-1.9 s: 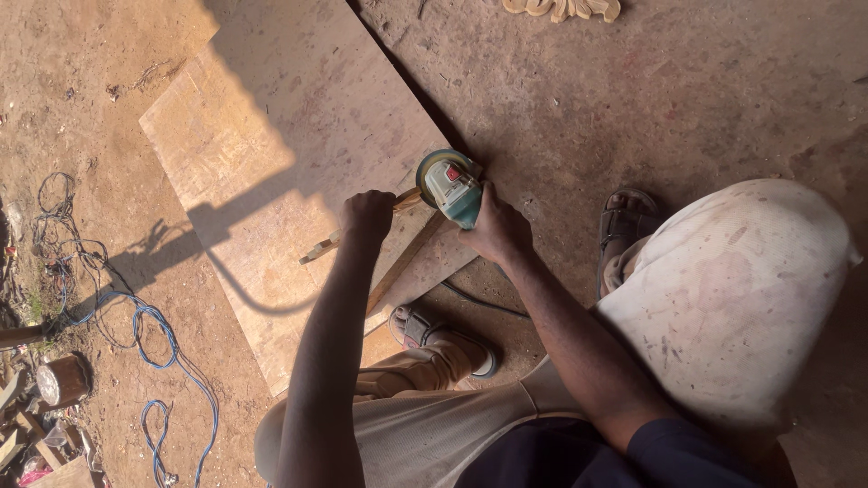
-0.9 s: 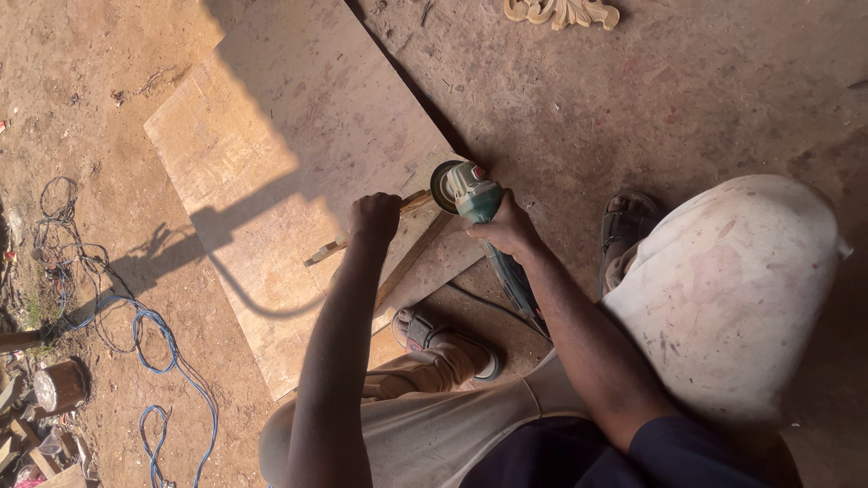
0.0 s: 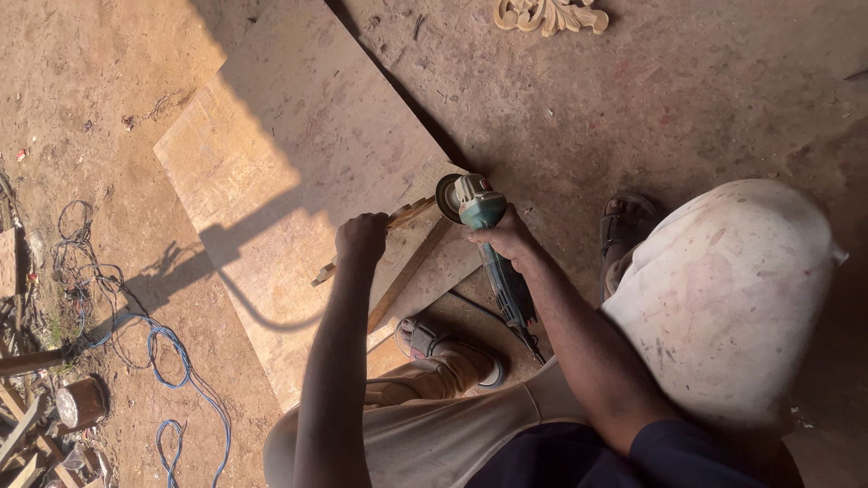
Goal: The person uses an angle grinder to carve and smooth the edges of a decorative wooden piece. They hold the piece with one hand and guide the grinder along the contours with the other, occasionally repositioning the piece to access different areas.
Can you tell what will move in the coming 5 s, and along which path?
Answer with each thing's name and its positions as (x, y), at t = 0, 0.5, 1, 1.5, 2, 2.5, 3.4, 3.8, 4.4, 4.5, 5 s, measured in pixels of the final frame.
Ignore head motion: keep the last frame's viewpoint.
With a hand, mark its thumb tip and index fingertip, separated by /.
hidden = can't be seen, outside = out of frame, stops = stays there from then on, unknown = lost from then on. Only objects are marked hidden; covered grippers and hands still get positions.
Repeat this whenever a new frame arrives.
green angle grinder: (487, 221) (443, 211) (449, 206) (448, 210) (461, 209) (453, 207) (455, 200) (469, 190) (461, 192) (462, 190) (438, 213)
large carved wooden leaf ornament: (392, 221) (359, 201) (360, 186) (343, 181) (330, 180) (329, 177) (359, 207) (366, 247) (343, 266) (342, 265) (306, 224)
left hand: (383, 231)/(386, 226) (347, 229)/(344, 216) (351, 222)/(347, 207) (332, 219)/(335, 203) (326, 218)/(325, 200) (325, 217)/(324, 197) (354, 220)/(362, 212) (353, 245)/(347, 241) (321, 261)/(309, 260) (318, 258)/(311, 254) (313, 246)/(305, 237)
right hand: (472, 238)/(476, 221) (436, 238)/(453, 185) (437, 235)/(459, 182) (436, 241)/(451, 186) (446, 234)/(455, 181) (439, 235)/(447, 183) (444, 229)/(448, 182) (456, 214)/(459, 167) (446, 217)/(456, 167) (448, 215)/(459, 169) (425, 245)/(424, 202)

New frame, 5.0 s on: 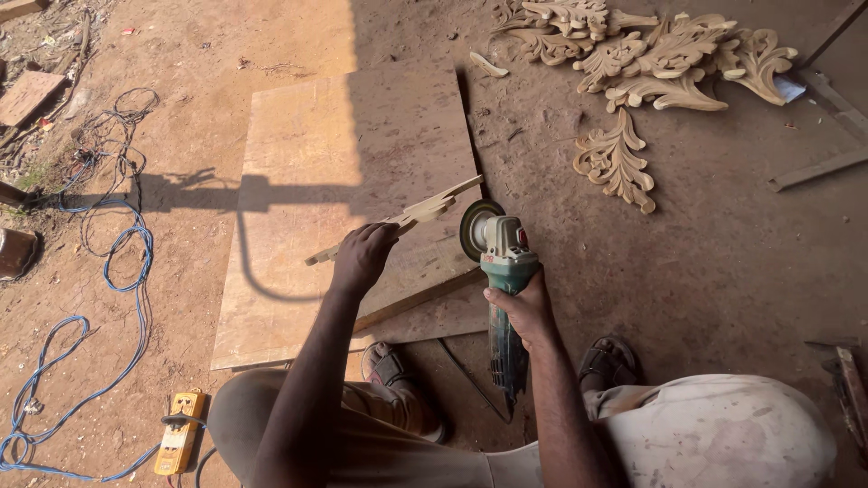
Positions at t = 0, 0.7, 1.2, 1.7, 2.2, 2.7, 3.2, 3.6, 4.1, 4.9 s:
green angle grinder: (509, 277) (516, 276) (513, 277) (513, 279) (507, 279) (519, 290) (513, 297) (519, 302) (507, 298) (494, 298)
large carved wooden leaf ornament: (404, 220) (407, 215) (403, 219) (408, 224) (366, 258) (388, 244) (418, 247) (411, 244) (411, 242) (347, 241)
left hand: (396, 238)/(395, 228) (404, 241)/(411, 228) (409, 240)/(417, 228) (413, 243)/(425, 229) (421, 244)/(421, 239) (453, 247)/(449, 247) (481, 261)/(482, 259) (474, 254)/(475, 256) (475, 257)/(475, 257) (423, 249)/(422, 248)
right hand: (486, 293)/(500, 262) (503, 291)/(506, 268) (496, 292)/(506, 264) (493, 292)/(514, 260) (488, 296)/(524, 262) (499, 304)/(526, 282) (496, 318)/(532, 293) (500, 322)/(535, 300) (489, 318)/(524, 294) (475, 315)/(506, 291)

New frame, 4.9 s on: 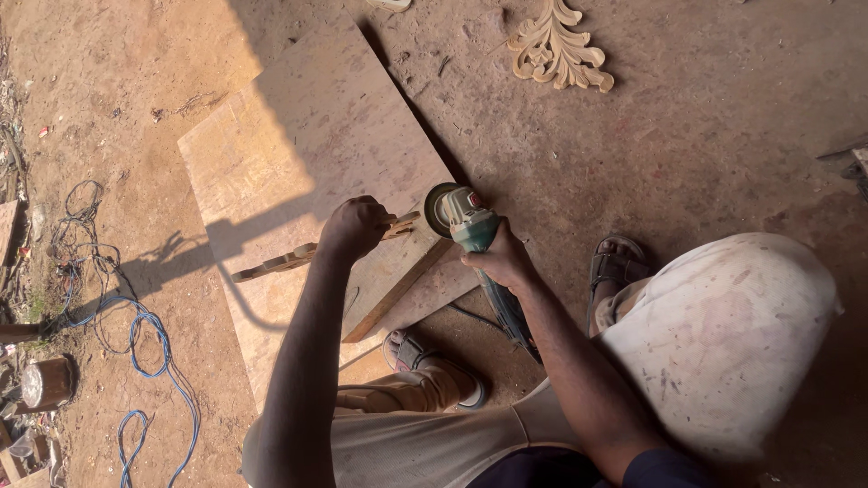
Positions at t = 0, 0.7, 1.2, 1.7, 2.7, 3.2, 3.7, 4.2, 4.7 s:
green angle grinder: (479, 236) (480, 236) (485, 236) (496, 233) (494, 238) (474, 251) (474, 253) (487, 246) (475, 246)
large carved wooden leaf ornament: (309, 253) (325, 249) (315, 249) (388, 247) (392, 243) (407, 249) stops
left hand: (385, 224)/(385, 223) (399, 220)/(396, 223) (388, 220)/(390, 219) (366, 248)/(361, 246) (386, 249)/(378, 248) (403, 256)/(391, 253) (407, 255)/(392, 253) stops
right hand: (467, 261)/(489, 222) (468, 260)/(485, 223) (472, 259)/(494, 223) (481, 251)/(504, 219) (481, 258)/(506, 227) (464, 275)/(487, 237) (464, 277)/(485, 245) (474, 269)/(502, 233) (465, 271)/(481, 235)

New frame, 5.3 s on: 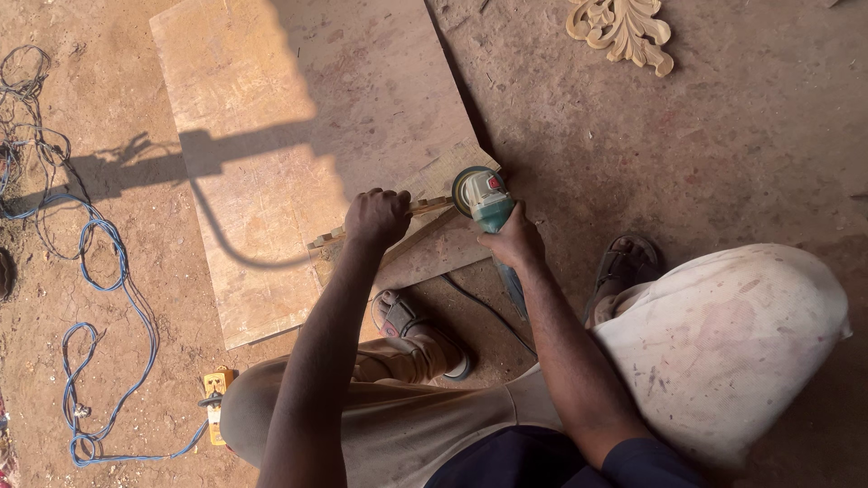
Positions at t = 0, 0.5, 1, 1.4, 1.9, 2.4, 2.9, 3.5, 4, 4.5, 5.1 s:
green angle grinder: (494, 214) (513, 210) (530, 207) (545, 210) (528, 221) (537, 219) (535, 210) (556, 202) (577, 164) (588, 157) (587, 162)
large carved wooden leaf ornament: (415, 207) (418, 208) (422, 204) (421, 205) (421, 203) (423, 203) (422, 200) (372, 177) (341, 145) (317, 141) (279, 125)
left hand: (410, 207)/(397, 213) (411, 203)/(401, 214) (413, 204)/(407, 207) (411, 202)/(405, 205) (413, 203)/(404, 201) (411, 197)/(403, 203) (411, 194)/(405, 203) (364, 178)/(349, 177) (253, 147)/(274, 128) (230, 163)/(261, 160) (223, 171)/(259, 174)
right hand: (480, 239)/(515, 201) (500, 235)/(542, 196) (512, 229)/(554, 197) (524, 227)/(562, 204) (511, 239)/(543, 211) (519, 231)/(527, 216) (517, 224)/(550, 197) (539, 208)/(547, 193) (603, 142)/(563, 128) (639, 145)/(571, 125) (628, 140)/(574, 126)

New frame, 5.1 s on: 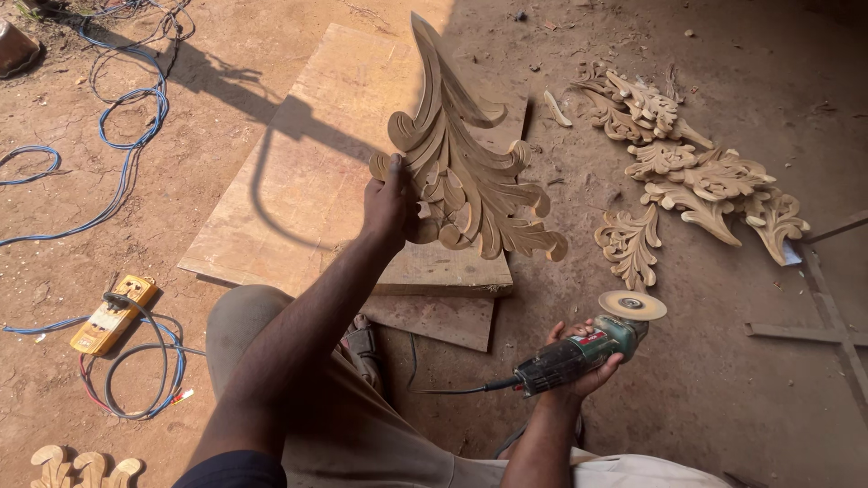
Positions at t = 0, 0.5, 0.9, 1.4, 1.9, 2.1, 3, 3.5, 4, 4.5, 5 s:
green angle grinder: (586, 350) (593, 351) (593, 350) (590, 348) (552, 306) (534, 301) (547, 308) (555, 313) (532, 305) (546, 310) (565, 315)
large carved wooden leaf ornament: (458, 169) (448, 161) (453, 163) (456, 165) (477, 185) (488, 202) (497, 195) (491, 193) (507, 211) (478, 180) (467, 166)
left hand: (396, 157)/(410, 179) (383, 157)/(402, 177) (387, 160)/(404, 180) (391, 162)/(407, 184) (427, 184)/(438, 199) (446, 205)/(452, 216) (452, 196)/(457, 215) (444, 195)/(445, 212) (467, 217)/(461, 229) (424, 181)/(435, 199) (409, 169)/(420, 185)
right hand: (622, 357)/(592, 322) (629, 360)/(599, 321) (627, 360)/(599, 320) (623, 353)/(597, 319) (528, 310)/(564, 284) (511, 307)/(547, 282) (524, 310)/(567, 290) (530, 314)/(570, 298) (507, 311)/(545, 289) (523, 312)/(562, 294) (541, 315)/(584, 300)

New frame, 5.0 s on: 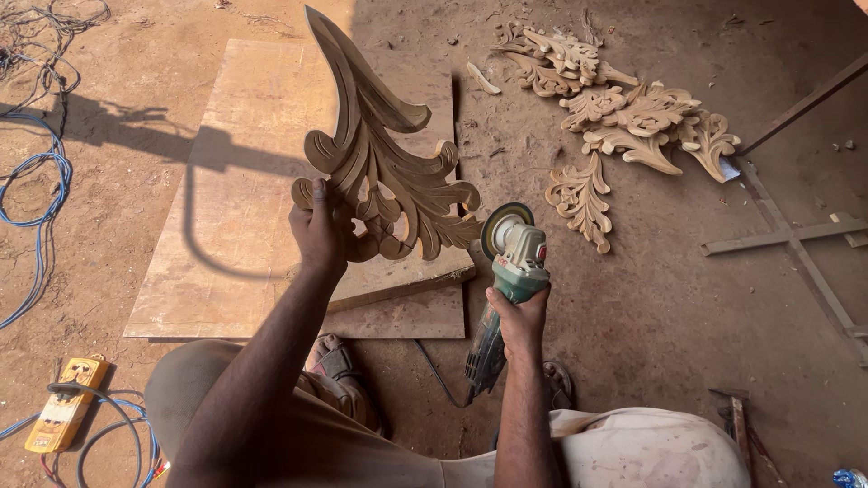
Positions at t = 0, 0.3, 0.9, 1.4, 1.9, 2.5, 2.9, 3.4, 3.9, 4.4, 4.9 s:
green angle grinder: (514, 286) (519, 286) (495, 284) (503, 284) (476, 290) (498, 288) (536, 286) (560, 294) (528, 290) (503, 291) (490, 316)
large carved wooden leaf ornament: (380, 165) (369, 164) (384, 174) (417, 203) (419, 252) (418, 275) (418, 286) (430, 286) (435, 280) (435, 243) (280, 158)
left hand: (321, 182)/(338, 194) (305, 183)/(322, 192) (329, 192)/(348, 201) (355, 196)/(374, 214) (389, 211)/(400, 232) (406, 226)/(390, 255) (412, 239)/(388, 264) (413, 234)/(392, 261) (417, 236)/(395, 261) (398, 207)/(395, 226) (215, 186)/(245, 195)
right hand: (491, 293)/(529, 267) (495, 292)/(534, 267) (471, 295)/(506, 266) (477, 294)/(512, 265) (454, 306)/(486, 272) (475, 300)/(510, 269) (511, 294)/(550, 273) (534, 297)/(574, 276) (504, 294)/(540, 273) (480, 302)/(510, 273) (475, 323)/(497, 302)

